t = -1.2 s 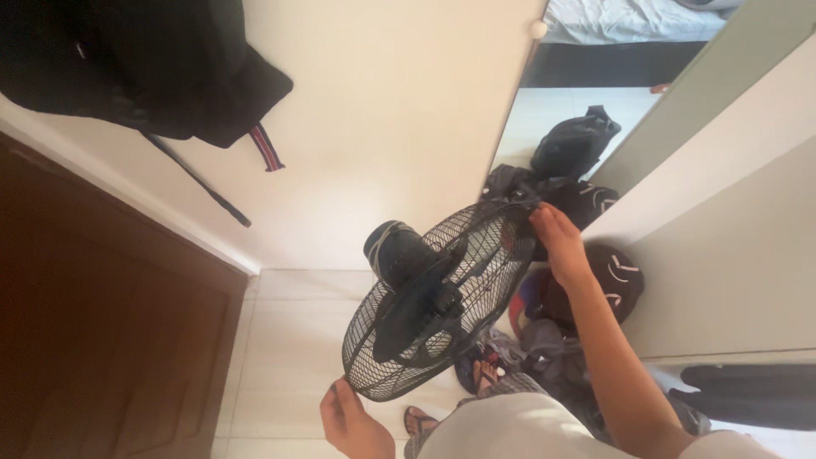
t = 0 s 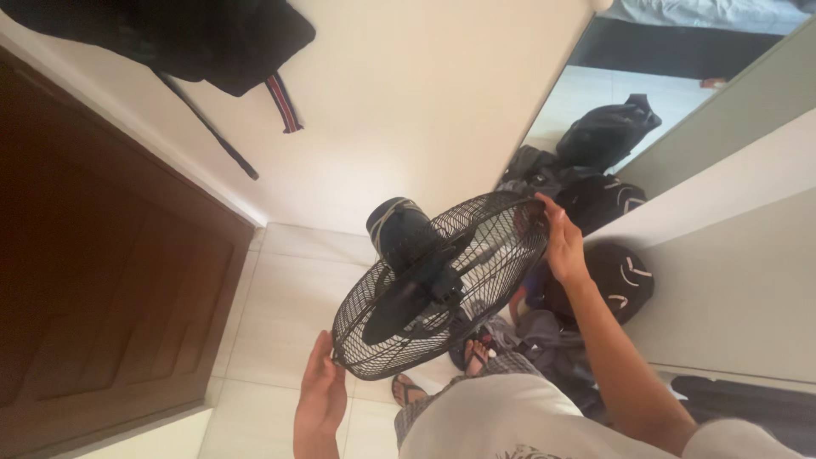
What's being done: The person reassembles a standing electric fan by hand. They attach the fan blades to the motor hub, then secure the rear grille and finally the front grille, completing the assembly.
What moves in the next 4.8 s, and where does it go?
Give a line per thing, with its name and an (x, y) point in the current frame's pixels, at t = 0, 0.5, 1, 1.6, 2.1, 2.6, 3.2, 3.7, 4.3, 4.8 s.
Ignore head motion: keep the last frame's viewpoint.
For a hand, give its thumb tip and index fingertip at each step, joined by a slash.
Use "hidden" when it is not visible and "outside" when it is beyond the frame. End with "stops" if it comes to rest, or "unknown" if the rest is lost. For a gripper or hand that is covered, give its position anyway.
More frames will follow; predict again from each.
black standing electric fan: (433, 280) (430, 272) (450, 274) (437, 293) (441, 288) (441, 287) (431, 296) (419, 297) (394, 304) (413, 291)
left hand: (324, 364)/(327, 336) (308, 336)/(321, 319) (434, 374)/(428, 332) (441, 376)/(367, 320) (465, 325)/(413, 283) (466, 325)/(415, 289) (455, 351)/(398, 310) (385, 374)/(374, 355) (369, 337)/(375, 317) (404, 340)/(402, 320)
right hand: (558, 209)/(537, 197) (561, 214)/(541, 204) (501, 309)/(486, 291) (486, 293)/(480, 276) (527, 261)/(479, 271) (522, 271)/(494, 263) (571, 242)/(557, 239) (347, 345)/(333, 290) (349, 346)/(352, 317) (356, 335)/(358, 307)

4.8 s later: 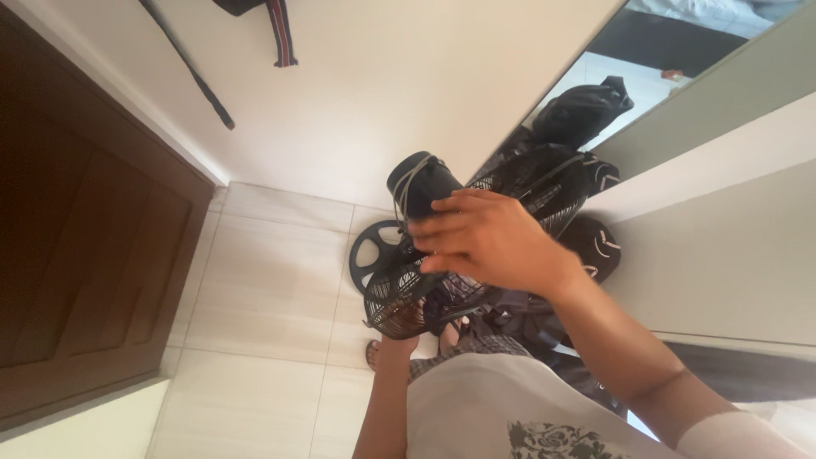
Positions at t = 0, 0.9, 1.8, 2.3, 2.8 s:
black standing electric fan: (453, 240) (456, 244) (485, 216) (439, 213) (429, 195)
left hand: (423, 296)/(419, 277) (327, 294)/(348, 284) (396, 248)/(373, 235) (294, 250)/(295, 232) (355, 367)/(369, 303)
right hand: (431, 273)/(426, 246) (519, 150)/(504, 138) (614, 108)/(591, 101) (579, 165)/(548, 159) (594, 217)/(569, 211)

